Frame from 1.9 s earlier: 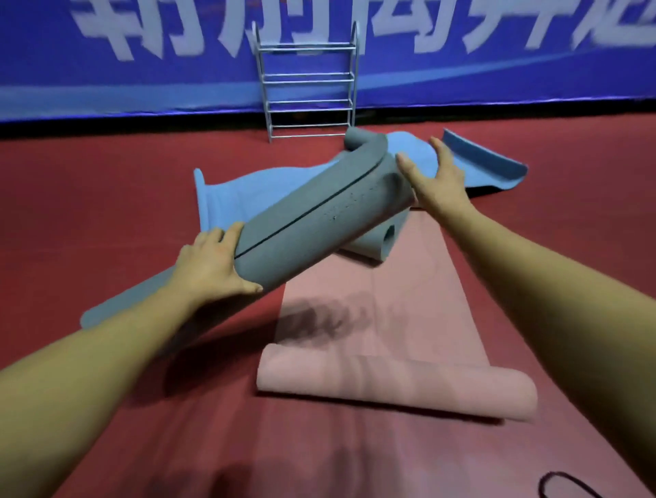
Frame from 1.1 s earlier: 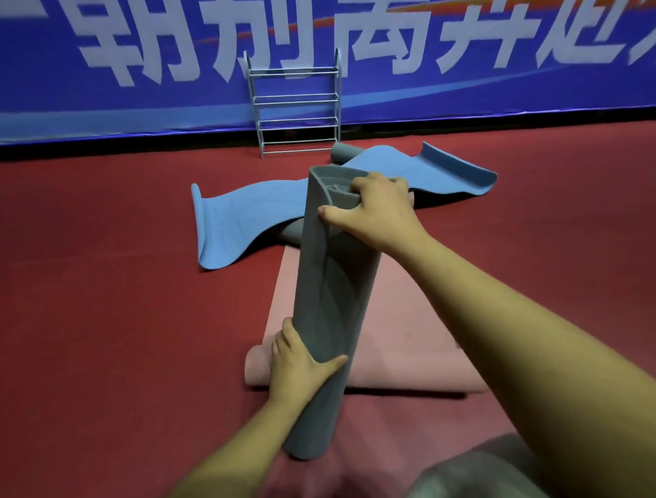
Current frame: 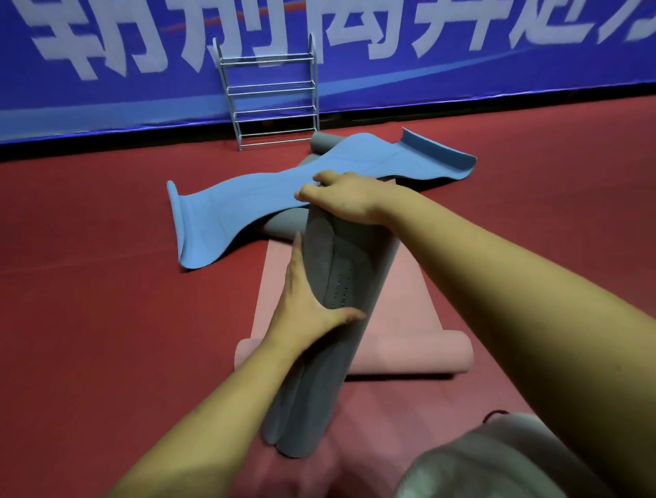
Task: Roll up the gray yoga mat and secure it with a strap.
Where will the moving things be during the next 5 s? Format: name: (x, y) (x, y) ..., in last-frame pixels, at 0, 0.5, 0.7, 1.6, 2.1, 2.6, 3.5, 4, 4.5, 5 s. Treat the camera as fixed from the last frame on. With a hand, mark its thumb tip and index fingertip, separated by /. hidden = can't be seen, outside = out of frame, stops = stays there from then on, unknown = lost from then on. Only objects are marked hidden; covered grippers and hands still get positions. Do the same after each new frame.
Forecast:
gray rolled yoga mat: (328, 334) (408, 319) (435, 314) (458, 327) (366, 315) (328, 324) (306, 328) (322, 336) (278, 328) (269, 323)
black elastic loop strap: (495, 416) (495, 416) (495, 416) (506, 372) (470, 286) (342, 239) (313, 247) (332, 274) (295, 294) (260, 260)
left hand: (365, 311)/(299, 232) (452, 302)/(409, 230) (481, 310)/(446, 243) (505, 332)/(479, 265) (404, 280)/(361, 215) (346, 303)/(308, 224) (315, 261)/(286, 211) (318, 330)/(303, 231) (253, 281)/(249, 230) (216, 235)/(215, 205)
right hand: (296, 190)/(312, 176) (507, 186)/(492, 218) (530, 290)/(529, 316) (510, 374)/(507, 380) (463, 249)/(460, 251) (351, 172)/(341, 179) (302, 176)/(304, 183) (311, 197)/(323, 206) (331, 249)/(341, 255) (294, 217)/(299, 236)

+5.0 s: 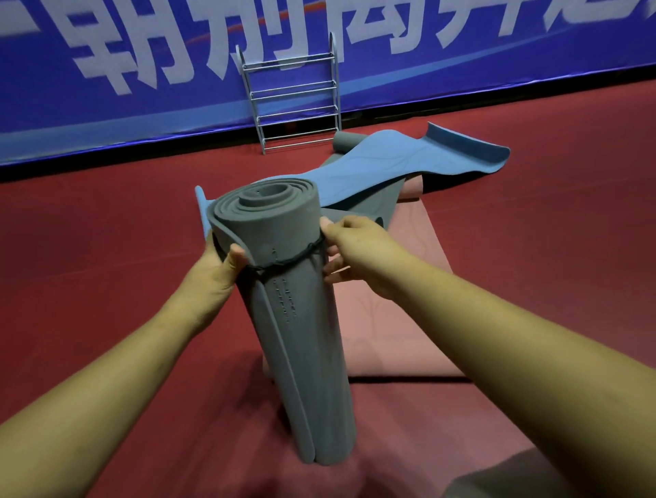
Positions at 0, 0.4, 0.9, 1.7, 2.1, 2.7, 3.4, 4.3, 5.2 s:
gray rolled yoga mat: (297, 329) (305, 326) (324, 326) (321, 320) (316, 308) (319, 310) (278, 151) outside outside
black elastic loop strap: (287, 264) (291, 263) (324, 338) (320, 327) (316, 305) (318, 315) (278, 148) outside outside
left hand: (241, 238)/(240, 208) (242, 227)/(253, 234) (274, 331)/(282, 340) (279, 339)/(285, 325) (307, 310)/(288, 278) (308, 300)/(305, 291) (253, 111)/(267, 133) outside outside
right hand: (321, 218)/(326, 238) (344, 230)/(346, 234) (374, 319)/(371, 322) (365, 314)/(361, 325) (329, 299)/(331, 292) (340, 307)/(332, 300) (286, 142)/(286, 137) outside outside

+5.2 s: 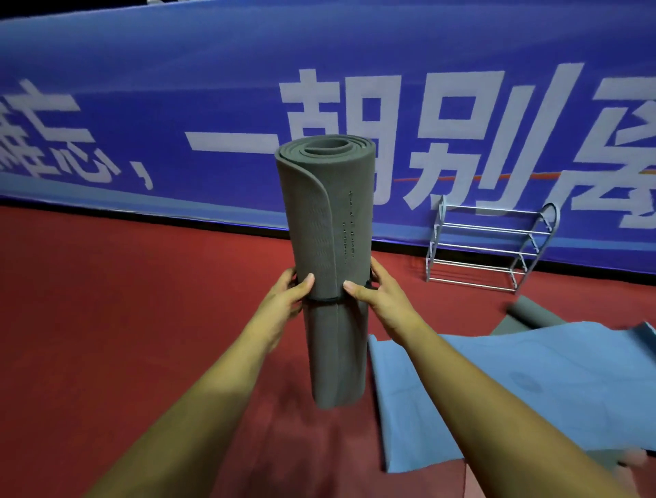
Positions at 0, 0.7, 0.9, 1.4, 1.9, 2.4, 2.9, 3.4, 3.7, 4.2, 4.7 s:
gray rolled yoga mat: (332, 282) (350, 189) (376, 175) (421, 155) (470, 140) (488, 158) (482, 182) (474, 191) (470, 197) (465, 204) (459, 204)
black elastic loop strap: (330, 300) (345, 195) (368, 180) (415, 160) (459, 148) (476, 166) (477, 190) hidden hidden hidden hidden
left hand: (315, 279)/(317, 268) (332, 168)/(336, 166) (357, 151)/(361, 150) (409, 130)/(410, 132) (451, 116)/(455, 116) (471, 130)/(474, 133) (481, 153)/(482, 153) (475, 150)/(470, 166) (475, 157)/(471, 170) (470, 165)/(466, 179) (459, 172)/(460, 181)
right hand: (342, 288)/(349, 259) (345, 172)/(352, 160) (368, 155)/(377, 145) (420, 135)/(426, 122) (461, 121)/(473, 109) (488, 137)/(493, 126) (498, 164)/(494, 157) (501, 162)/(487, 169) (495, 165)/(483, 172) (487, 169)/(479, 176) (479, 165)/(470, 177)

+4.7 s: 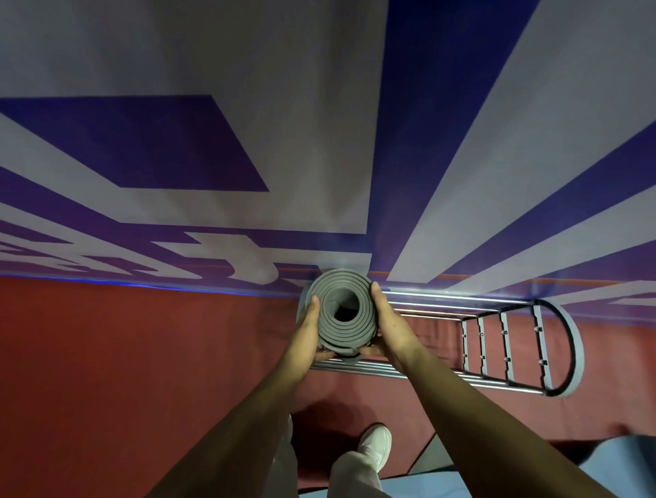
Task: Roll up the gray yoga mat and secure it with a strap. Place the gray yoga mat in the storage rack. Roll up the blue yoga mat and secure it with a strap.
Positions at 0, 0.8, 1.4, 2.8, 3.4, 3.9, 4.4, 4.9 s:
gray rolled yoga mat: (344, 315) (346, 317) (352, 317) (353, 326) stops
blue yoga mat: (615, 470) (615, 470) (615, 470) (615, 470) (615, 470) (615, 470) outside outside
left hand: (315, 296)/(326, 301) (311, 288)/(323, 298) (310, 285)/(309, 291) outside outside outside outside outside
right hand: (371, 281)/(351, 299) (369, 271)/(352, 298) (392, 270)/(383, 293) outside outside outside outside outside

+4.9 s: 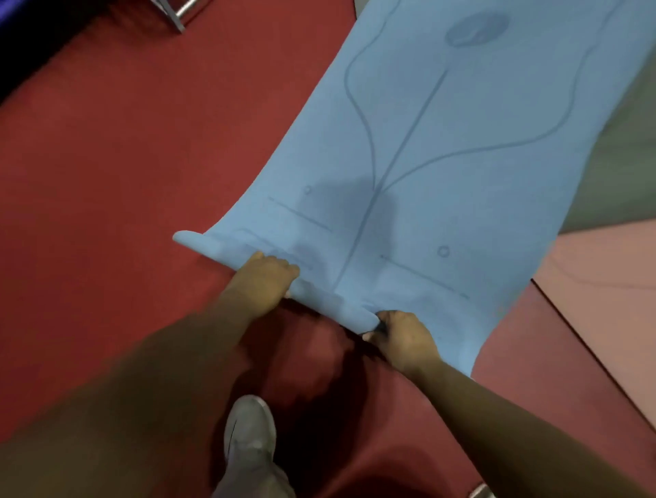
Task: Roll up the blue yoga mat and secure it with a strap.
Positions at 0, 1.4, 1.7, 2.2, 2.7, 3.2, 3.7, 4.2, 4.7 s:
blue yoga mat: (436, 123) outside outside outside outside outside outside outside outside

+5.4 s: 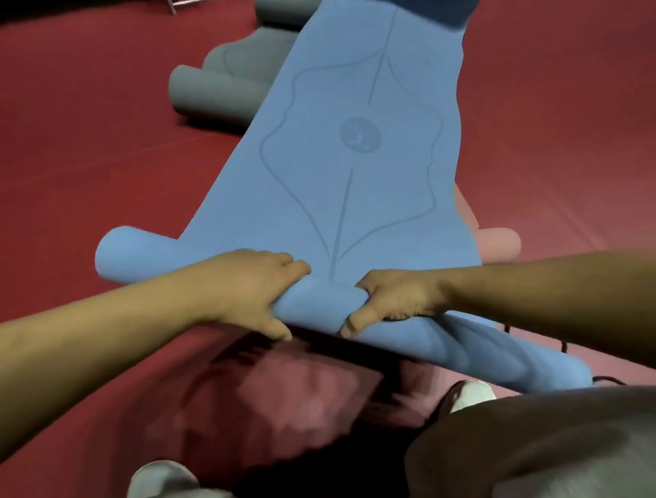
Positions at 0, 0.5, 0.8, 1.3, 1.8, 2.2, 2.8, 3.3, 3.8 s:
blue yoga mat: (354, 180) (353, 184) (355, 188) (359, 185) (358, 188) (368, 191) (373, 187) (378, 195) (372, 201)
left hand: (288, 337)/(299, 279) (289, 343)/(299, 307) (289, 337)/(309, 288) (293, 333)/(298, 290) (302, 327)/(329, 294) (303, 322)/(325, 273) (315, 305)/(349, 249) (323, 326)/(350, 269) (314, 322)/(340, 279)
right hand: (344, 336)/(350, 326) (350, 352)/(348, 323) (359, 343)/(350, 332) (381, 349)/(377, 321) (374, 344)/(377, 298) (390, 329)/(381, 308) (400, 315)/(392, 289) (419, 334)/(411, 306) (398, 343)/(387, 285)

